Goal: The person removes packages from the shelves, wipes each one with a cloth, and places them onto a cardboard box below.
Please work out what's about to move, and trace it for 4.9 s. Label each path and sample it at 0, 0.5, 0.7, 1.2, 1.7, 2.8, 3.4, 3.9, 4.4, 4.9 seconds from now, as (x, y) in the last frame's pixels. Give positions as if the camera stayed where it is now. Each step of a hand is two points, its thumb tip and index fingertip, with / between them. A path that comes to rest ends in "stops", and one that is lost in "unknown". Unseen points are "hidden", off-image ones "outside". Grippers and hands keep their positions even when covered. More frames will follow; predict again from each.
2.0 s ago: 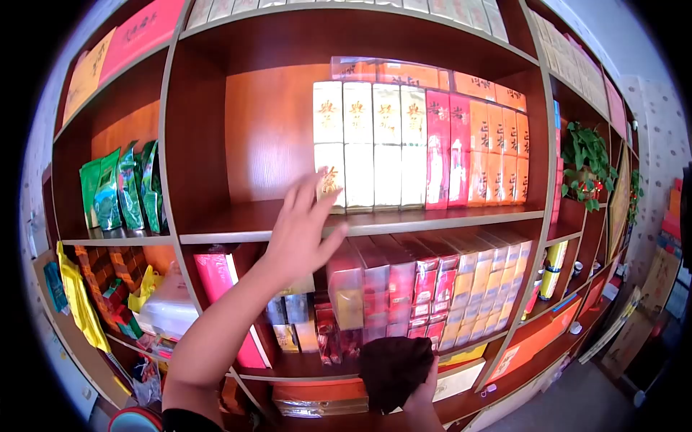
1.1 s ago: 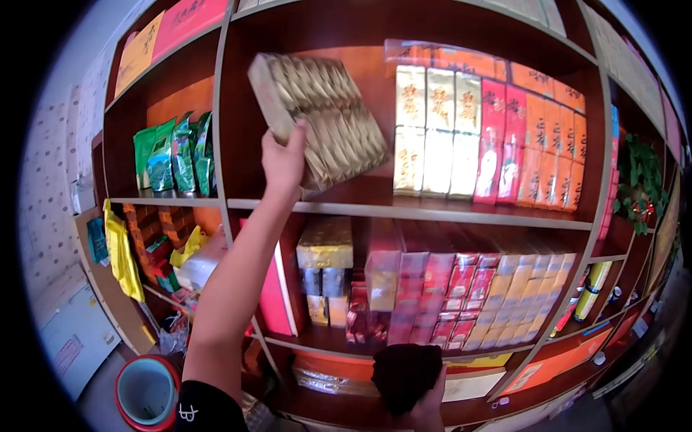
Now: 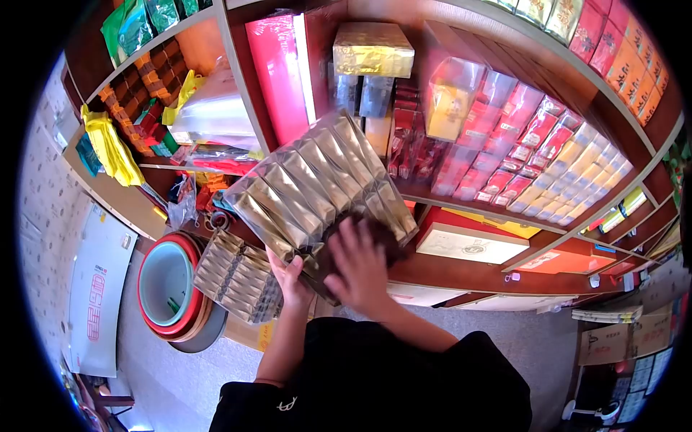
clear package of gold tea packets: (319, 197) (346, 242) (378, 234) (343, 240) (329, 204) (383, 227) (390, 226) stops
dark brown cloth: (357, 248) (387, 186) (337, 220) (384, 173) (347, 248) (377, 241) (372, 232) (438, 217) (437, 272) (391, 250)
left hand: (302, 260)/(279, 228) (325, 277)/(310, 236) (332, 279)/(317, 245) (325, 280)/(304, 242) (286, 259)/(310, 234) (334, 271)/(367, 250) (346, 264)/(371, 250) stops
right hand: (331, 269)/(340, 227) (353, 197)/(356, 163) (300, 260)/(294, 215) (363, 190)/(376, 154) (319, 279)/(309, 251) (347, 258)/(347, 233) (344, 246)/(340, 221) (442, 212)/(461, 196) (445, 261)/(447, 250) (361, 267)/(359, 242)

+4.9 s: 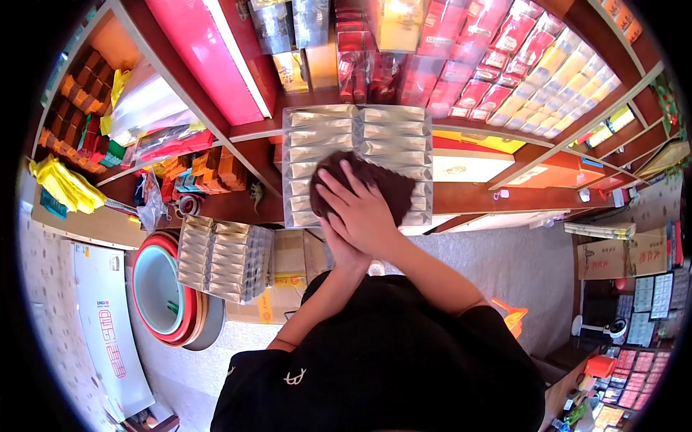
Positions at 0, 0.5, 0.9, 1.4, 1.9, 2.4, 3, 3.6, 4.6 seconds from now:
clear package of gold tea packets: (358, 162) (345, 180) (338, 171) (347, 173) (358, 175) (338, 199) (344, 160) (352, 165) (349, 166)
dark brown cloth: (363, 189) (283, 145) (366, 136) (397, 187) (443, 198) (435, 209) (438, 199) (326, 181) (396, 132)
left hand: (317, 215)/(342, 192) (335, 200)/(346, 188) (323, 195)/(340, 182) unknown
right hand: (334, 216)/(324, 188) (276, 144)/(277, 126) (345, 133)/(349, 116) (398, 181)/(412, 161) (443, 204)/(444, 148) (431, 240)/(434, 242) (465, 189)/(451, 169) (294, 217)/(279, 179) (362, 139)/(382, 98)

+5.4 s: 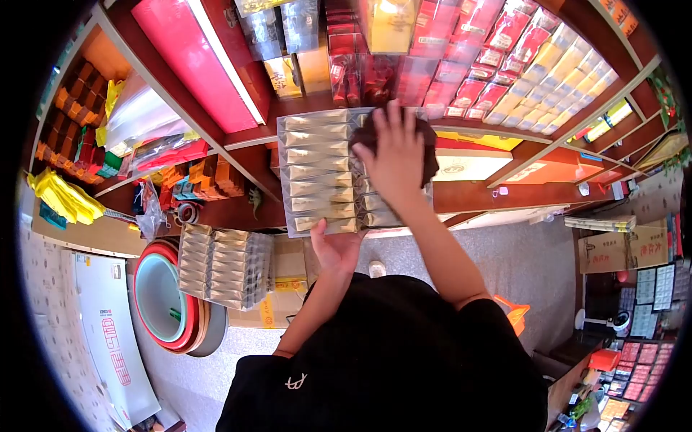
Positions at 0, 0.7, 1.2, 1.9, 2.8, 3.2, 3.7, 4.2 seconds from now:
clear package of gold tea packets: (353, 173) (354, 172) (354, 172) (358, 165) (354, 203) (358, 197) (330, 207) (260, 225)
dark brown cloth: (396, 148) (397, 151) (399, 186) (413, 227) (356, 214) (346, 211) (379, 160) (339, 186)
left hand: (323, 220)/(335, 195) (324, 221)/(337, 197) (321, 219)/(336, 198) (331, 225)/(324, 201) (328, 241)/(313, 214) (337, 241)/(322, 216) (323, 251)/(299, 218) (225, 277)/(214, 253)
right hand: (355, 152)/(374, 115) (374, 184)/(383, 136) (379, 206)/(374, 169) (423, 214)/(415, 206) (350, 240)/(329, 195) (336, 244)/(330, 194) (382, 175)/(378, 137) (341, 180)/(334, 178)

